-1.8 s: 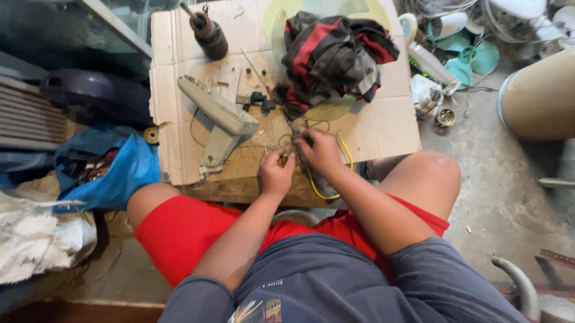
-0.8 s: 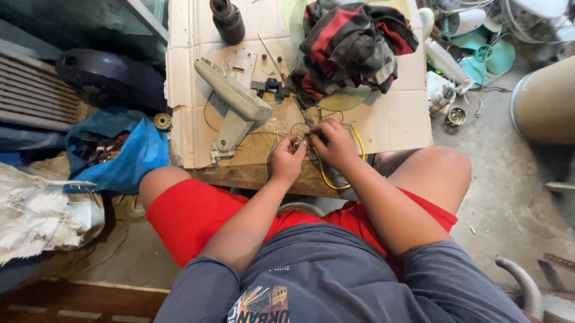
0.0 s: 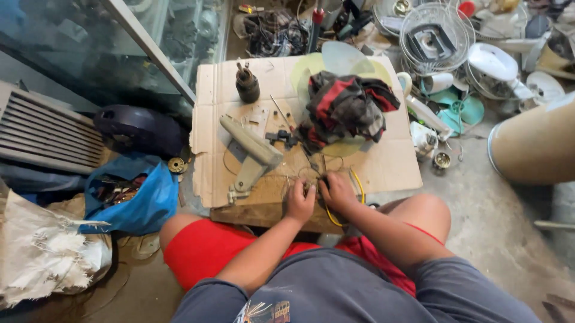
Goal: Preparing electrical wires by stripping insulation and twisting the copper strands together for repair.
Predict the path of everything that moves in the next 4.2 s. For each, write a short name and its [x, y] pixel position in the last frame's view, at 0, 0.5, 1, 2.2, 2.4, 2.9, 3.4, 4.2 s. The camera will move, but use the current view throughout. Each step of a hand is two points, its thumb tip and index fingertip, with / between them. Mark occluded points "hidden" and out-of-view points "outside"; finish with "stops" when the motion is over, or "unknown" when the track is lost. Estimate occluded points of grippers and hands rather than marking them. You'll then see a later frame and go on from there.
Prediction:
small switch with bundle of thin wires and yellow lead: [309, 186] [318, 198] [322, 198] [319, 141] [320, 137] [314, 124] [309, 133] [311, 129]
left hand: [313, 187]/[307, 182] [319, 203]/[317, 195] [326, 207]/[325, 200] [323, 138]/[319, 136] [323, 136]/[319, 135] [323, 126]/[319, 127] [318, 139]/[314, 137] [316, 131]/[315, 128]
right hand: [319, 183]/[323, 179] [320, 200]/[321, 191] [323, 204]/[323, 195] [327, 141]/[326, 136] [327, 137]/[328, 133] [326, 116]/[325, 111] [316, 128]/[317, 123] [320, 124]/[321, 120]

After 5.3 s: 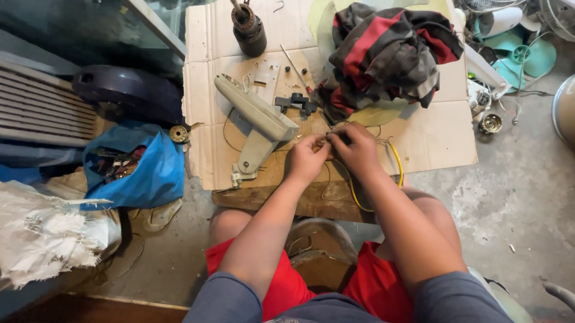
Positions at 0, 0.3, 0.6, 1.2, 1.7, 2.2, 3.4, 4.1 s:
right hand: [328, 136]/[334, 133] [334, 129]/[340, 129] [328, 133]/[333, 131] [328, 134]/[332, 129] [329, 136]/[334, 132] [330, 136]/[332, 134] [334, 131]/[331, 132] [355, 112]/[357, 113]

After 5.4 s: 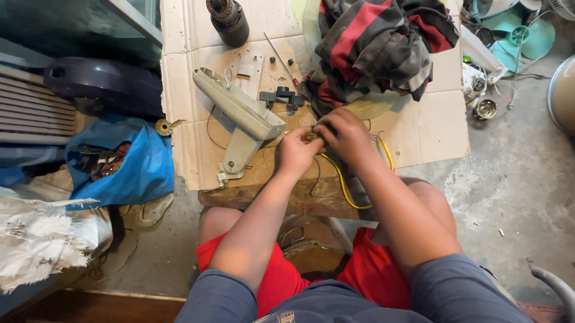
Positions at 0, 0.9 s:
right hand: [318, 125]/[321, 123] [326, 120]/[330, 115]

